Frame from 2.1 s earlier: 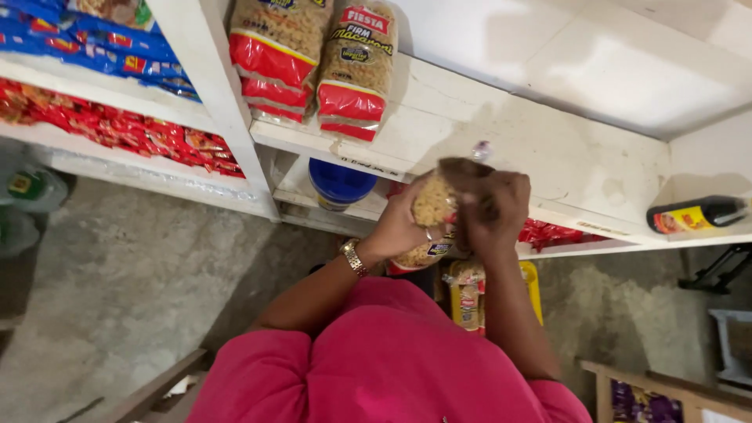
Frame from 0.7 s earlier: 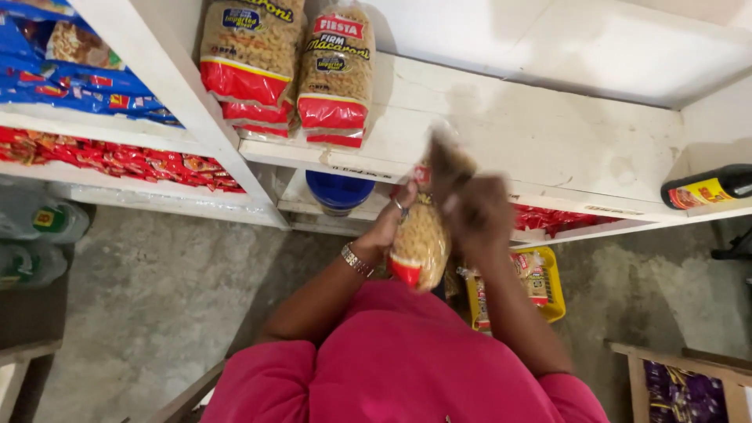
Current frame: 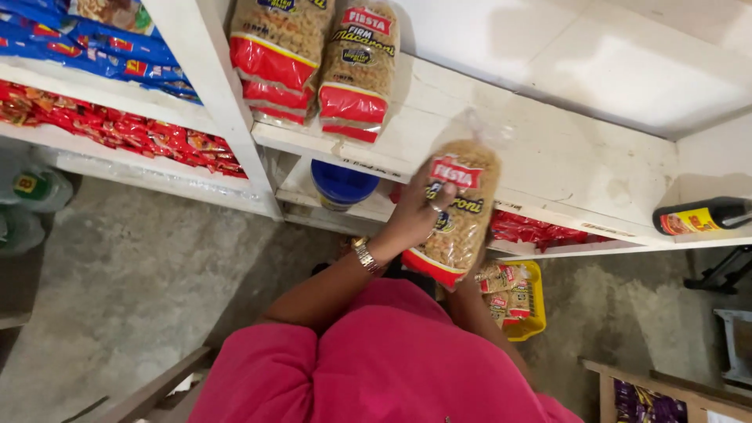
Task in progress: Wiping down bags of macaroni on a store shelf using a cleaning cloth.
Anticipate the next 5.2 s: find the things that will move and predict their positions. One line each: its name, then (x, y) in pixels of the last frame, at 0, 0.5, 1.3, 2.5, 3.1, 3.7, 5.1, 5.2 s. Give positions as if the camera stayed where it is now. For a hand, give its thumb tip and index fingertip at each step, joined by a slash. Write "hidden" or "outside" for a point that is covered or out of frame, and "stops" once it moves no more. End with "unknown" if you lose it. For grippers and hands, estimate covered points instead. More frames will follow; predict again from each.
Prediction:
Fiesta macaroni bag: (454, 211) (434, 194) (414, 229) (436, 197) (430, 198) (464, 156) (438, 162) (430, 162)
brown cleaning cloth: (421, 207) (392, 226) (472, 166) (457, 255) (470, 197) (466, 198) (471, 129) (461, 136)
left hand: (448, 184)/(440, 153) (401, 167)/(445, 170) (402, 196)/(435, 198) (413, 178)/(420, 162) (423, 182)/(445, 180) (442, 139)/(474, 143) (432, 139)/(457, 132) (428, 137)/(453, 127)
right hand: (485, 216)/(489, 202) (401, 269)/(391, 249) (460, 189)/(466, 178) (472, 213)/(454, 195) (461, 201)/(465, 184) (455, 208)/(459, 189) (449, 164)/(450, 154) (442, 179)/(440, 171)

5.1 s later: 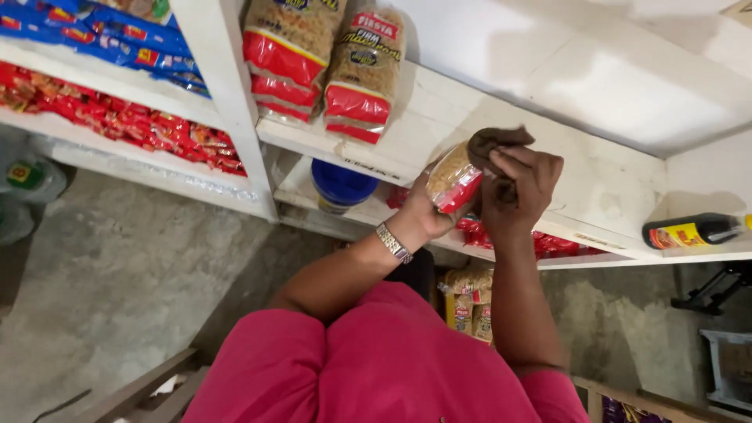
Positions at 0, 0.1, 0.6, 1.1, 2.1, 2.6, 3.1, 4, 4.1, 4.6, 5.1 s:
Fiesta macaroni bag: (454, 179) (446, 177) (473, 196) (496, 199) (416, 143) (442, 152) (439, 185) (444, 185) (441, 172) (387, 42) (384, 47)
brown cleaning cloth: (496, 150) (486, 155) (525, 186) (530, 218) (463, 217) (457, 213) (468, 190) (446, 266) (445, 252) (412, 140) (411, 140)
left hand: (451, 156)/(476, 152) (448, 154)/(472, 147) (461, 173)/(476, 171) (503, 199)/(489, 167) (381, 139)/(420, 120) (392, 156)/(453, 154) (399, 158)/(456, 167) (427, 154)/(446, 154) (420, 153)/(430, 140) (364, 132)/(343, 95) (359, 128)/(329, 84)
right hand: (469, 180)/(472, 171) (461, 194)/(462, 185) (528, 184)/(534, 170) (544, 212)/(542, 183) (453, 233)/(456, 232) (439, 236)/(447, 224) (443, 216)/(446, 212) (454, 217)/(452, 188) (451, 202)/(451, 174) (409, 38)/(404, 39) (402, 36)/(403, 43)

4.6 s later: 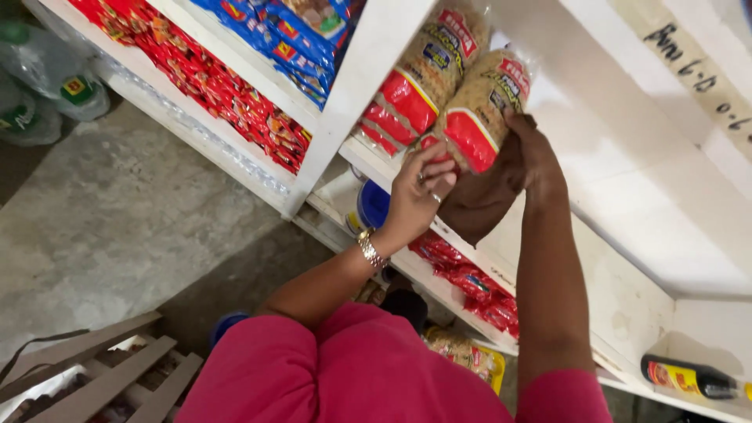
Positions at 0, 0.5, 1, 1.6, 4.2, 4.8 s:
Fiesta macaroni bag: (484, 108) (475, 104) (495, 102) (462, 245) stops
brown cleaning cloth: (482, 197) (479, 197) (486, 216) (558, 314) outside outside
Fiesta macaroni bag: hidden hidden hidden hidden (426, 405) outside
left hand: (452, 181)/(442, 146) (446, 176)/(432, 132) (444, 182)/(436, 136) (436, 196)/(435, 188) unknown
right hand: (507, 111)/(499, 109) (501, 107)/(494, 111) (471, 176)/(475, 120) (602, 315)/(601, 312) (407, 401)/(409, 399) outside

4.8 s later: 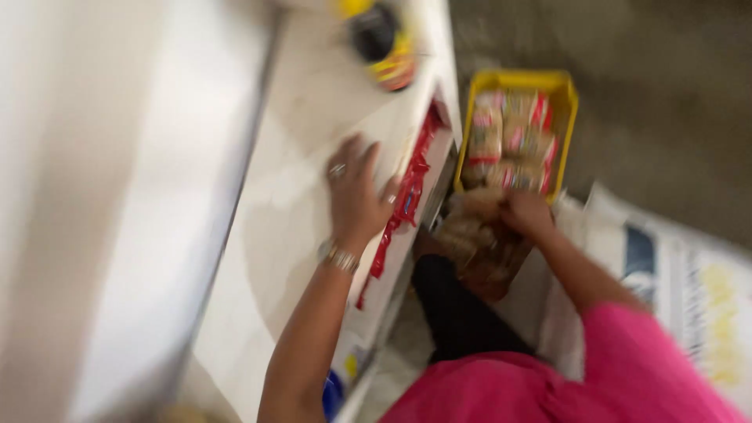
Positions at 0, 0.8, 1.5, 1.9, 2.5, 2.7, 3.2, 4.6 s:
brown cleaning cloth: (499, 261) outside outside outside outside outside outside outside
Fiesta macaroni bag: (479, 207) outside outside outside outside outside outside outside
left hand: (395, 180)/(375, 145) outside outside outside outside outside outside outside
right hand: (500, 204)/(508, 200) outside outside outside outside outside outside outside

